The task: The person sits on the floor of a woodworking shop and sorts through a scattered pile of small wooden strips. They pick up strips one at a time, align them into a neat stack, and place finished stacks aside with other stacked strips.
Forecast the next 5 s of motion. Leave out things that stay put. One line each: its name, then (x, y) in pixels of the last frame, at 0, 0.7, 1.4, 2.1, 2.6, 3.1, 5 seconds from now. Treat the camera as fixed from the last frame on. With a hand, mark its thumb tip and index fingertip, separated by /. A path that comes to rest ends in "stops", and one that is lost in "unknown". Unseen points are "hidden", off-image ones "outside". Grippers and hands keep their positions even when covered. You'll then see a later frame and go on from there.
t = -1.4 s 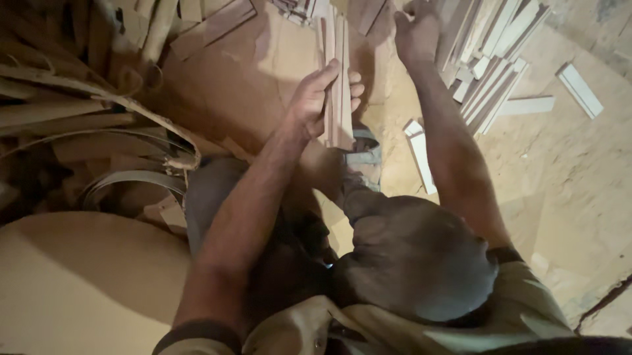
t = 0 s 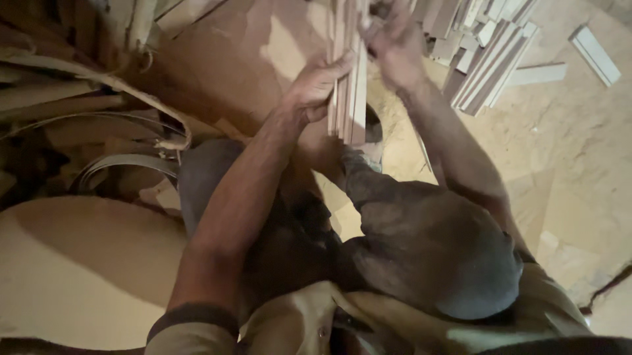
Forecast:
bundle of wooden strips: (348, 71) (360, 67) (358, 17) outside outside outside hidden
left hand: (348, 52)/(361, 56) (364, 85)/(360, 40) (327, 31)/outside outside outside outside unknown
right hand: (360, 30)/(367, 6) (339, 90)/(338, 68) (363, 51)/(374, 23) outside outside outside unknown

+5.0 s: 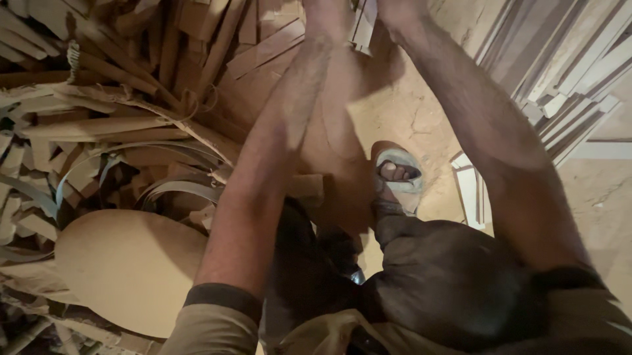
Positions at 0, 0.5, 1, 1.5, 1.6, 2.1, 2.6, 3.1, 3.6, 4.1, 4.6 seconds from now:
pale wooden strip: hidden hidden hidden (578, 87) (568, 93) (433, 151) (415, 123) (413, 119) (377, 98) (386, 97) (385, 94)
pale wooden strip: hidden hidden hidden hidden hidden hidden hidden (454, 165) (385, 123) (395, 121) (394, 117)

